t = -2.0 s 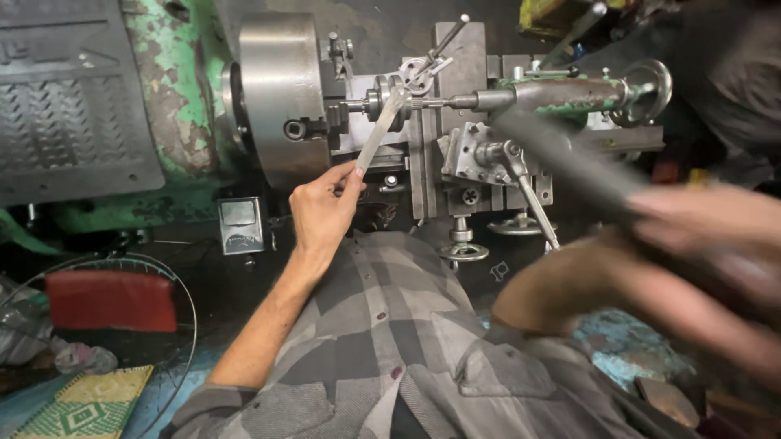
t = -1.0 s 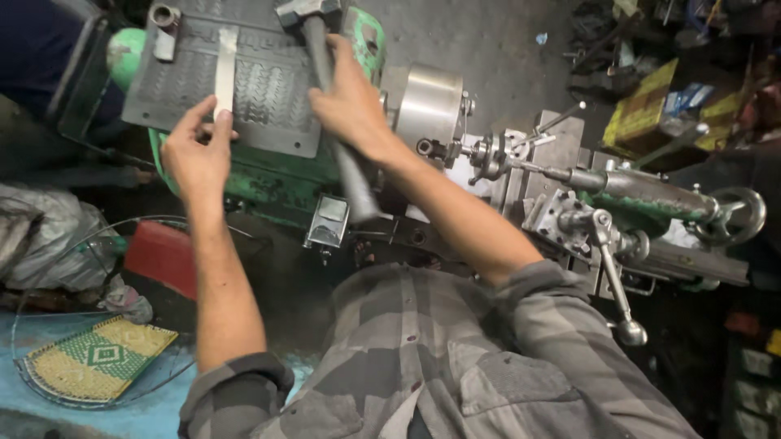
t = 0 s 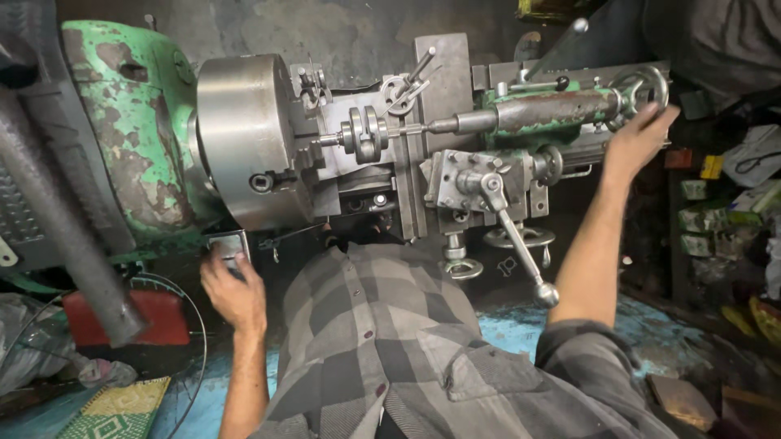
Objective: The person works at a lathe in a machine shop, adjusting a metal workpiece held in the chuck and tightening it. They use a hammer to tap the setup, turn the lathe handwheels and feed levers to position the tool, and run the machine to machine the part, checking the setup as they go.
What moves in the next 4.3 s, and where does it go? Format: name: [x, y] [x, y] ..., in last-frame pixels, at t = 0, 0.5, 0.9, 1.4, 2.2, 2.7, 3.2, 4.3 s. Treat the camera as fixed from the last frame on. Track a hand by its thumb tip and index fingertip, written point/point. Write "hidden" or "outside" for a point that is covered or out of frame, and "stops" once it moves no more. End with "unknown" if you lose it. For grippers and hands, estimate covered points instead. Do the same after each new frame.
left hand: [241, 255]/[217, 245] [214, 256]/[203, 257] [249, 264]/[206, 247] [256, 257]/[218, 244] [201, 111]/[190, 75] [198, 114]/[188, 80] [209, 91]/[185, 67] [247, 224]/[233, 211]
right hand: [652, 100]/[661, 96] [602, 69]/[627, 68] [597, 56]/[628, 57] [632, 14]/[637, 14] [620, 57]/[614, 63] [627, 60]/[619, 63] stops

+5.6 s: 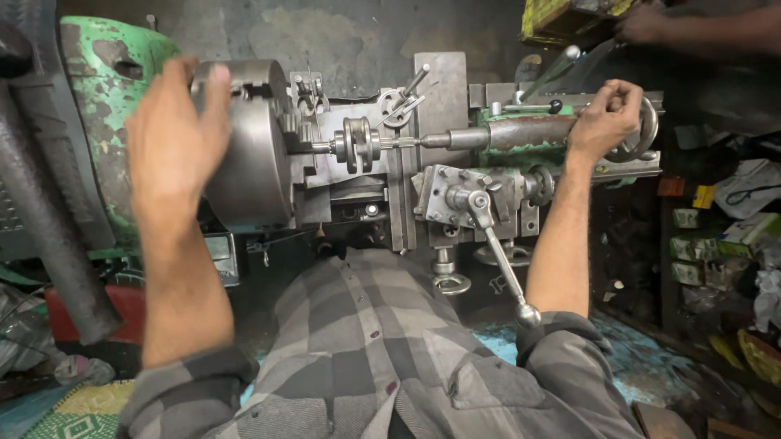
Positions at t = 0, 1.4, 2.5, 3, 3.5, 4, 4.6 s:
sledge hammer with dark handle: [34, 183] [34, 183] [34, 183] [1, 209] [56, 218] [447, 246] [527, 269]
round steel lathe chuck: [242, 144] [242, 142] [243, 162] [236, 160] stops
left hand: [219, 75]/[190, 62] [256, 234]/[235, 239] [246, 215]/[250, 210] [64, 269]/[141, 246] [212, 303]/[206, 270] [171, 234]/[151, 210] [4, 201]/outside
right hand: [613, 81]/[607, 86] [621, 84]/[614, 89] [618, 77]/[616, 73] [609, 121]/[623, 100] [425, 216]/[411, 204] [418, 257]/[418, 202] [471, 254]/[498, 224]

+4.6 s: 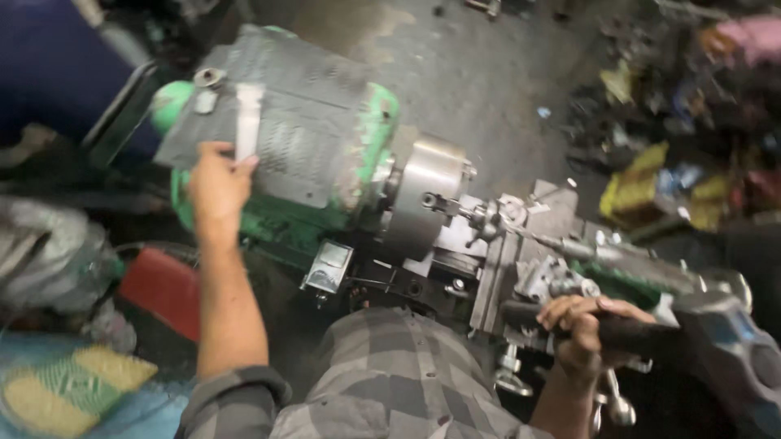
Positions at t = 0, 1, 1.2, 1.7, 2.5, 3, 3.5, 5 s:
sledge hammer with dark handle: [647, 339] [527, 293] [630, 280] [520, 275] [360, 171] [318, 162] stops
flat metal strip: [248, 124] [480, 232] [479, 232] [479, 232] [255, 126] [259, 149] stops
tailstock handwheel: [726, 293] [726, 293] [726, 293] [726, 293] [726, 293] [726, 293] [726, 293] [713, 304]
black switch knob: [320, 296] [320, 296] [320, 296] [320, 296] [320, 296] [320, 296] [326, 276] [318, 283]
left hand: [252, 160]/[228, 152] [460, 252]/[455, 250] [461, 253]/[456, 251] [462, 254]/[457, 253] [245, 148]/[240, 135] [231, 172]/[230, 167] [331, 271]/[328, 259] [334, 287]/[305, 256]
right hand: [585, 322]/[613, 306] [513, 266]/[518, 259] [608, 285]/[610, 272] [517, 244]/[518, 245] [347, 166]/[372, 113] [395, 214]/[397, 188] [756, 327]/[757, 327] [744, 287]/[740, 284]

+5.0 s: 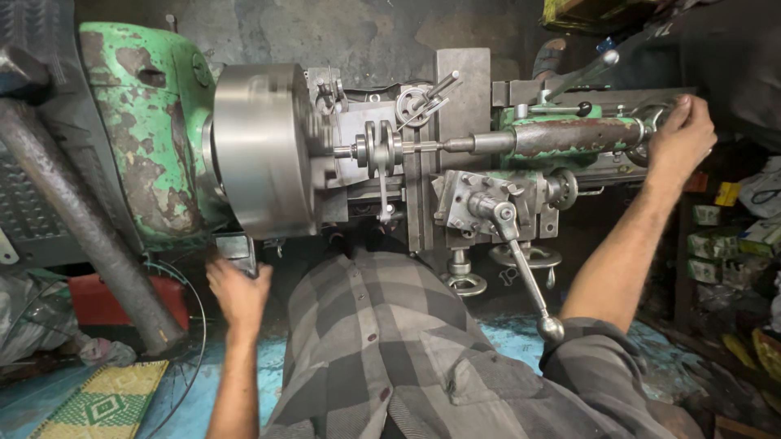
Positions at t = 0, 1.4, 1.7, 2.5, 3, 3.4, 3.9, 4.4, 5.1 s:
round steel lathe chuck: [265, 150] [264, 146] [265, 147] [267, 144] [262, 151] [262, 150] [266, 149] [264, 158] [262, 171]
left hand: [263, 262]/[214, 247] [259, 232]/[221, 211] [270, 237]/[227, 216] [230, 122]/[192, 113] [278, 234]/[276, 240] [262, 244]/[245, 241] [240, 199]/[205, 174] [240, 202]/[246, 197] [165, 247]/[211, 221]
right hand: [689, 101]/[685, 96] [599, 112]/[594, 106] [600, 113]/[595, 107] [604, 114]/[596, 106] [604, 113]/[593, 106] [604, 115]/[593, 107] [603, 114]/[591, 108] [602, 111]/[591, 106] [638, 129]/[634, 109]

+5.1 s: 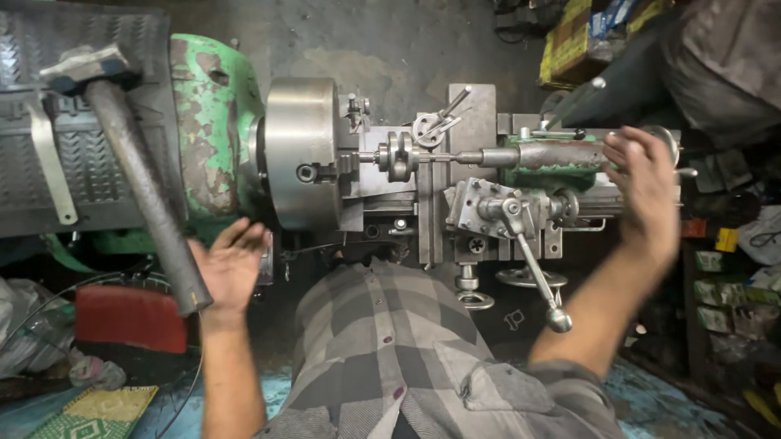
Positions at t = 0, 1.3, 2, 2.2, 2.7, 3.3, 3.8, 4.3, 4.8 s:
sledge hammer with dark handle: [137, 171] [557, 247] [469, 234] [452, 232] [660, 298] [428, 202] [193, 145] [122, 188] [122, 188]
flat metal strip: [51, 165] [63, 163] [390, 202] [389, 190] [391, 186] [190, 178] [10, 174] [45, 189] [45, 189]
black switch knob: hidden hidden [258, 296] [258, 296] [258, 296] [258, 296] [258, 296] [258, 296] [254, 268]
left hand: [195, 236]/[239, 217] [81, 198]/[46, 216] [378, 225]/[380, 221] [379, 214]/[380, 209] [381, 216]/[380, 212] [211, 212]/[208, 203] [71, 181]/[52, 168] [75, 249]/[73, 242] [262, 260]/[240, 249]
right hand: [628, 146]/[623, 131] [517, 258]/[516, 221] [445, 216]/[457, 192] [432, 204]/[440, 184] [709, 378]/[703, 325] [411, 194]/[428, 141] [168, 149]/[167, 79] [436, 227]/[434, 194] [668, 159]/[668, 165]

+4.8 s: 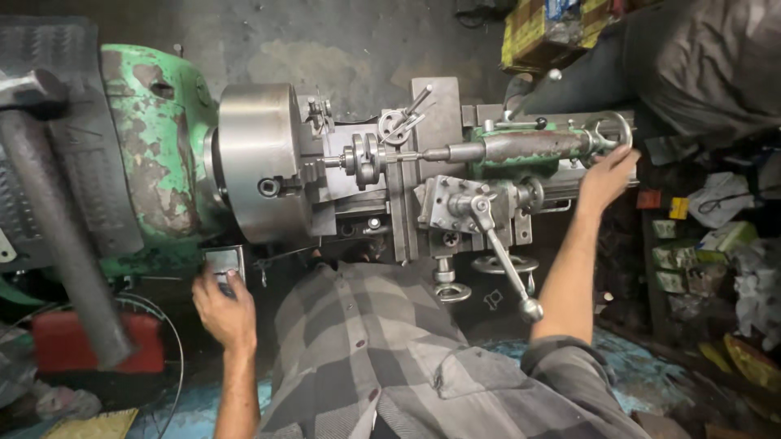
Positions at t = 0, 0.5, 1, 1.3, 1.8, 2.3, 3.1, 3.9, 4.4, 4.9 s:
black switch knob: [226, 283] [219, 288] [218, 292] [220, 291] [217, 295] [216, 296] [232, 285] stops
left hand: [233, 273]/[209, 264] [224, 275]/[204, 272] [231, 275]/[210, 271] [239, 274]/[211, 268] [242, 288]/[197, 266] [243, 289]/[197, 268] [252, 280]/[198, 267] stops
right hand: [623, 141]/[624, 146] [564, 116]/[587, 109] [628, 130]/[632, 119] [625, 115]/[625, 115] [570, 116]/[572, 107] [573, 121]/[566, 114] [639, 149]/[642, 135] [553, 125]/[551, 116] [556, 130]/[549, 126] [557, 131]/[548, 127]

